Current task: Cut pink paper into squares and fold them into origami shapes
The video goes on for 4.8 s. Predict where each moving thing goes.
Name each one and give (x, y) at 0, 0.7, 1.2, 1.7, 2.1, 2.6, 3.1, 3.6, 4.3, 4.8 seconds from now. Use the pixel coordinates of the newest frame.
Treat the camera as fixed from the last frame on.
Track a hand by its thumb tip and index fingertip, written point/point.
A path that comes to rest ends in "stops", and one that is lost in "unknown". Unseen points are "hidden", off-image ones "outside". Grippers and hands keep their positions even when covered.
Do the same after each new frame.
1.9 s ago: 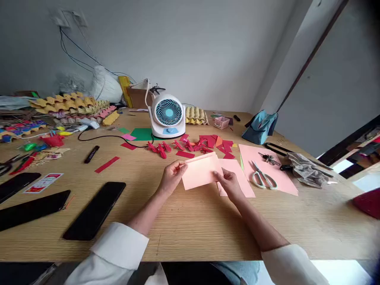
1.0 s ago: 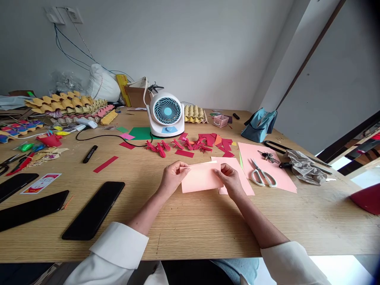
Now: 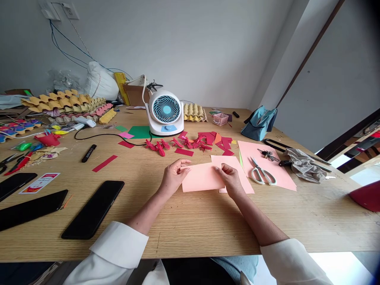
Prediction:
left hand: (191, 169)/(191, 163) (193, 171)/(193, 173) (193, 172)/(193, 175) (192, 168)/(185, 172) (191, 167)/(190, 168) (191, 168)/(189, 170) (191, 166)/(190, 169) (191, 167)/(189, 170) (191, 167)/(189, 170) (190, 168)/(186, 173)

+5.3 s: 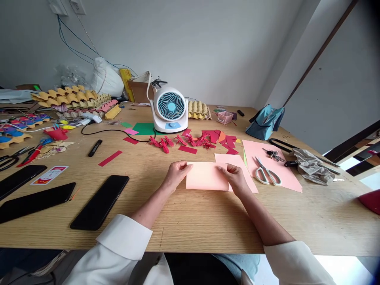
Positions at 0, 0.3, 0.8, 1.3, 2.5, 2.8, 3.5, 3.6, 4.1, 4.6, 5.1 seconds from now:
folded pink paper: (207, 177) (207, 177) (206, 179) (202, 187) (201, 188) (202, 189) (203, 190) (203, 190) (202, 190) (200, 199) (200, 198)
right hand: (219, 167)/(218, 172) (218, 167)/(221, 175) (217, 169)/(219, 176) (210, 175)/(214, 182) (210, 177)/(214, 182) (210, 176)/(213, 182) (211, 175)/(217, 183) (211, 175)/(217, 182) (211, 175)/(217, 183) (209, 187)/(213, 190) (210, 187)/(212, 188)

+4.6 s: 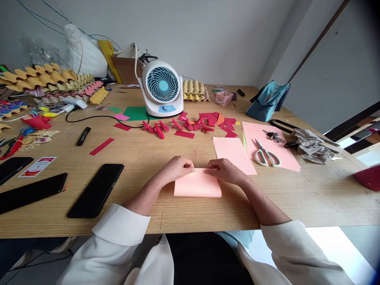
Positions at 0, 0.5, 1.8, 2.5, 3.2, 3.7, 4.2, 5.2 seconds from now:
left hand: (195, 170)/(192, 174) (195, 170)/(193, 171) (209, 206)/(204, 184) (210, 216)/(207, 184) (216, 222)/(209, 183) (218, 227)/(214, 188) (227, 235)/(220, 192) (198, 235)/(189, 195)
right hand: (207, 171)/(211, 174) (208, 171)/(209, 172) (207, 170)/(204, 173) (205, 172)/(197, 170) stops

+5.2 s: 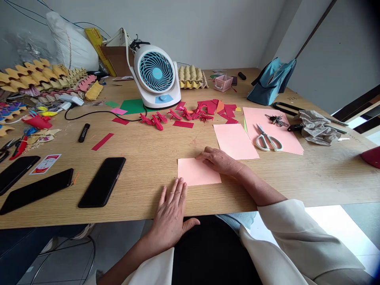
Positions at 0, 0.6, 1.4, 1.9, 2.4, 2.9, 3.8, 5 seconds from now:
folded pink paper: (199, 172) (199, 171) (198, 171) (199, 172) (199, 172) (196, 152) (194, 145) (193, 150)
left hand: (200, 218)/(189, 183) (207, 198)/(194, 171) (221, 212)/(215, 177) (187, 191)/(186, 171) (195, 171)/(191, 160) (192, 148)/(189, 147) (191, 148)/(192, 145) (195, 151)/(194, 146)
right hand: (204, 161)/(198, 160) (204, 161)/(197, 160) (205, 161)/(197, 159) (207, 155)/(202, 154) (210, 152)/(207, 152) (203, 151)/(204, 151) (200, 152)/(199, 156) (197, 155)/(196, 158)

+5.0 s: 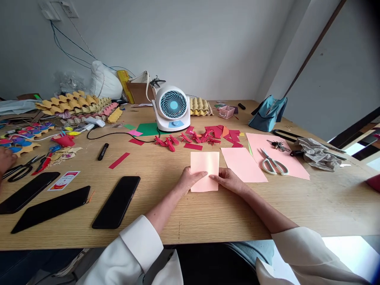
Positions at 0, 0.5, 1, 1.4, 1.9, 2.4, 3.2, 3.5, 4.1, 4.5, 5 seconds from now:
folded pink paper: (204, 171) (190, 163) (185, 158) (177, 157) (177, 157) (182, 156) (181, 155) (182, 155) (187, 160) stops
white-handled scissors: (271, 162) (265, 155) (259, 148) (217, 184) (214, 187) (216, 183) stops
left hand: (207, 173)/(205, 167) (192, 161)/(191, 159) (186, 156)/(187, 155) (176, 152)/(178, 152) (176, 152)/(178, 152) (184, 157)/(184, 153) (183, 158)/(183, 152) (183, 158)/(184, 152) (189, 162)/(190, 156) stops

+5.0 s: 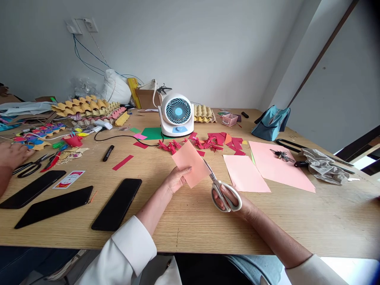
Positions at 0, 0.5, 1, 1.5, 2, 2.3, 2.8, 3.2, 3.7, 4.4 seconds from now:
folded pink paper: (191, 164) (195, 167) (195, 166) (197, 167) (199, 171) (199, 171) (198, 170) (197, 168) (198, 168) (201, 171)

